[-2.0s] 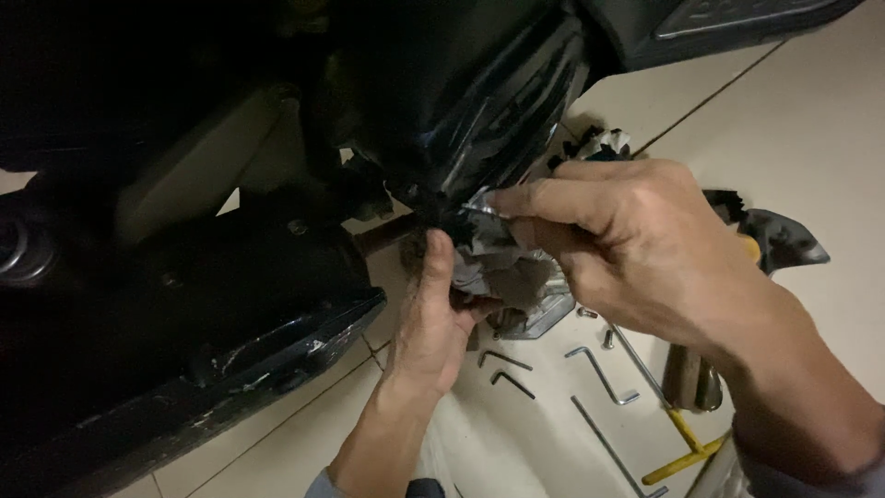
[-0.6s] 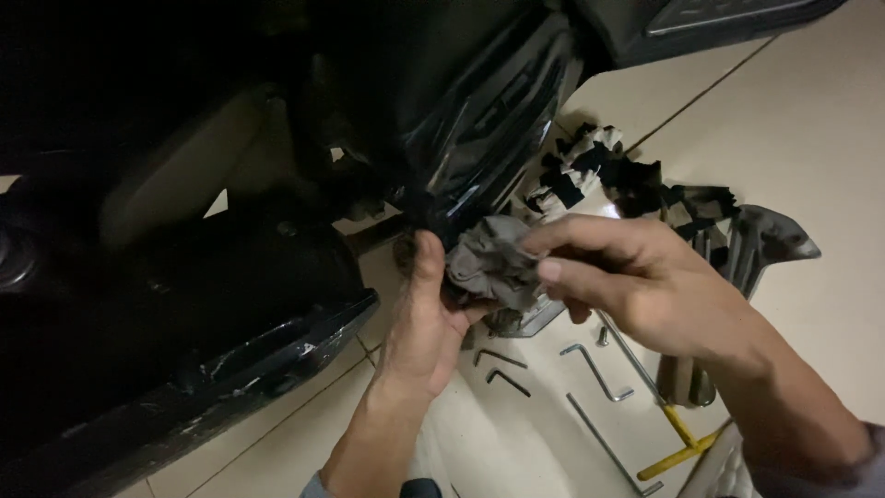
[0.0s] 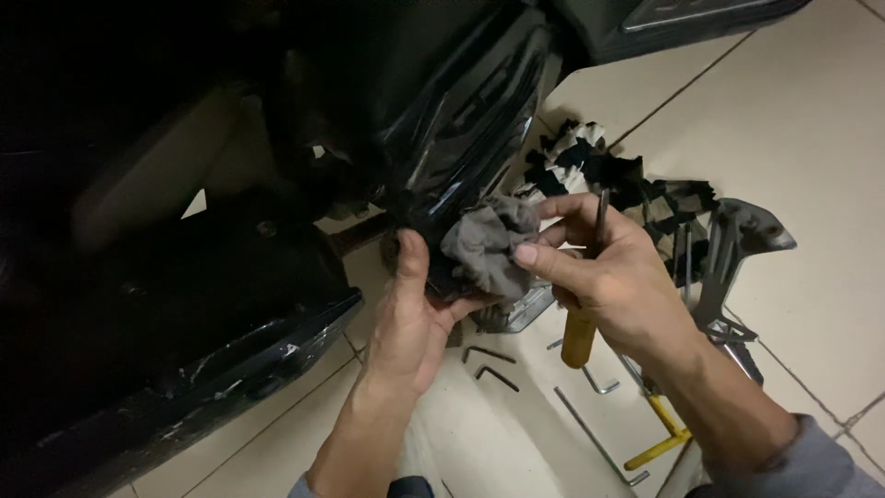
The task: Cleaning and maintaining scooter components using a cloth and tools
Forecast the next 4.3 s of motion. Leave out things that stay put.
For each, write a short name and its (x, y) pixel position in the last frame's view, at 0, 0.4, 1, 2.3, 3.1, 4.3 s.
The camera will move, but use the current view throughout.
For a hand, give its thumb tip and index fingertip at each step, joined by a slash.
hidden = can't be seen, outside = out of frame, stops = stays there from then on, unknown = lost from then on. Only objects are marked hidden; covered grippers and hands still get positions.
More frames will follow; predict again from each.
gray cleaning cloth: (491, 246) (511, 256) (565, 231) (467, 259) (462, 264) (487, 270)
yellow-handled screwdriver: (586, 293) (576, 307) (642, 301) (513, 339) (568, 272) (579, 329)
left hand: (404, 236)/(466, 219) (403, 236)/(470, 221) (391, 238)/(401, 220) (444, 254)/(456, 240) (454, 264)/(464, 255) (478, 297)/(477, 272)
right hand: (518, 252)/(529, 218) (514, 272)/(511, 266) (594, 240)/(593, 214) (476, 317)/(480, 255) (500, 262)/(501, 240) (515, 257)/(521, 275)

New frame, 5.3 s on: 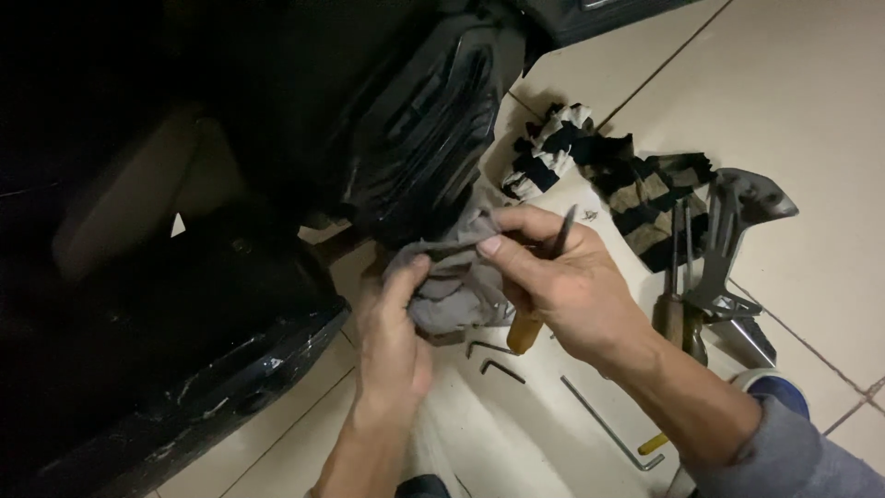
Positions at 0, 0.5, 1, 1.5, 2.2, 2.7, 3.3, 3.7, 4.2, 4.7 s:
gray cleaning cloth: (454, 277) (442, 278) (459, 272) (475, 275) (455, 310) (495, 324) (520, 319) (536, 322) (531, 293) (511, 270)
yellow-handled screwdriver: (536, 293) (518, 296) (538, 332) (556, 365) (547, 367) (547, 395) (608, 418) (590, 369) (581, 328) hidden
left hand: (421, 259)/(436, 242) (414, 276)/(416, 249) (419, 264)/(421, 253) (438, 270)/(443, 265) (496, 338)/(510, 340) (486, 341)/(494, 313) (541, 326)/(547, 310) (523, 305)/(532, 285) (546, 311)/(540, 273) (461, 258)/(451, 278)
right hand: (486, 244)/(470, 235) (454, 262)/(430, 248) (461, 264)/(478, 233) (537, 236)/(507, 298) (537, 355)/(522, 382) (510, 384)/(508, 374) (536, 375)/(532, 339) (586, 387)/(613, 262) (542, 335)/(545, 280) (539, 268)/(522, 237)

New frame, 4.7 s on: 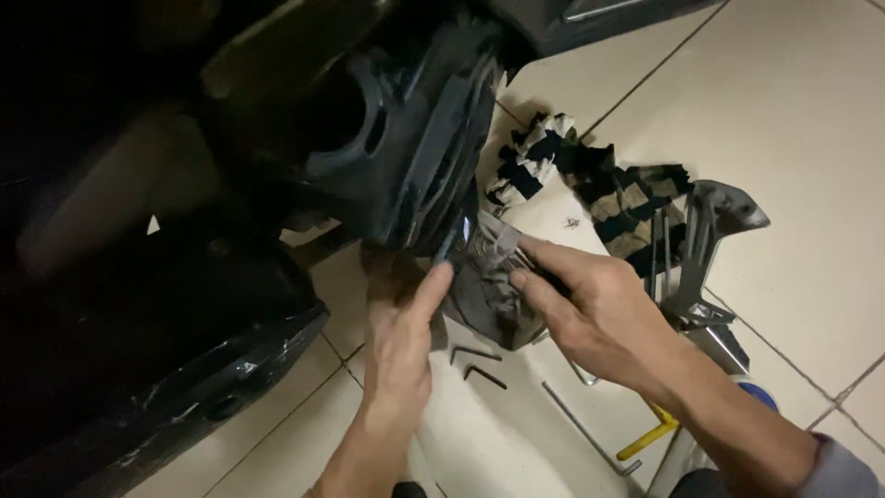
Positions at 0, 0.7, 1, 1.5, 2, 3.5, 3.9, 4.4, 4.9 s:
gray cleaning cloth: (492, 277) (449, 257) (438, 254) (444, 258) (433, 261) (424, 209) (445, 200) (439, 183) (447, 174)
yellow-handled screwdriver: hidden hidden hidden (637, 272) hidden (623, 297) (651, 293) (642, 273) (644, 260)
left hand: (443, 265)/(433, 284) (394, 235)/(375, 214) (396, 236)/(394, 223) (403, 245)/(388, 217) (406, 246)/(402, 236) (402, 242)/(387, 219) (398, 242)/(381, 217) (402, 245)/(383, 215) (407, 245)/(391, 220)
right hand: (519, 276)/(504, 244) (463, 262)/(443, 216) (454, 238)/(433, 203) (483, 252)/(445, 180) (455, 243)/(416, 207) (472, 253)/(440, 176) (496, 214)/(465, 173) (458, 187)/(462, 156) (482, 219)/(459, 142)

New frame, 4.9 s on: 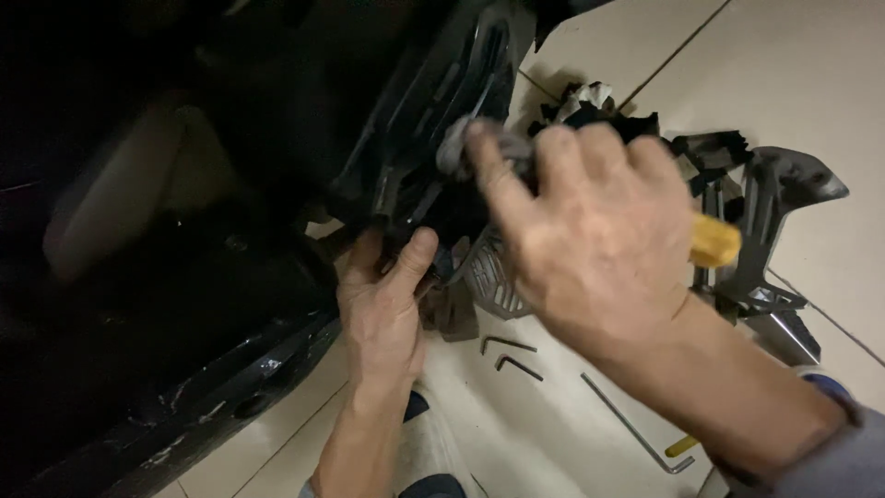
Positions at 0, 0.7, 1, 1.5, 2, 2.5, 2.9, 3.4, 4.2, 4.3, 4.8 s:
gray cleaning cloth: (467, 149) (462, 182) (452, 196) (464, 182) (458, 180) (487, 193) (468, 154) (474, 131) (510, 184) (512, 174) (495, 165)
yellow-handled screwdriver: (698, 237) (719, 273) (466, 202) (469, 204) (662, 281) (746, 278) (742, 240) (754, 205) (803, 236) (816, 224) (774, 203)
left hand: (426, 230)/(409, 203) (428, 230)/(410, 209) (430, 236)/(412, 205) (445, 234)/(427, 213) (439, 238)/(426, 218) (432, 233)/(421, 223) (443, 235)/(429, 218) (437, 239)/(424, 225) (437, 234)/(419, 232) (431, 234)/(422, 224) (402, 235)/(388, 203)
right hand: (508, 198)/(479, 113) (517, 208)/(488, 161) (496, 220)/(486, 194) (481, 221)/(460, 189) (503, 216)/(469, 178) (577, 215)/(505, 147) (478, 152)/(489, 147) (509, 150)/(486, 105) (573, 156)/(521, 111) (565, 133)/(519, 100) (477, 137)/(488, 100)

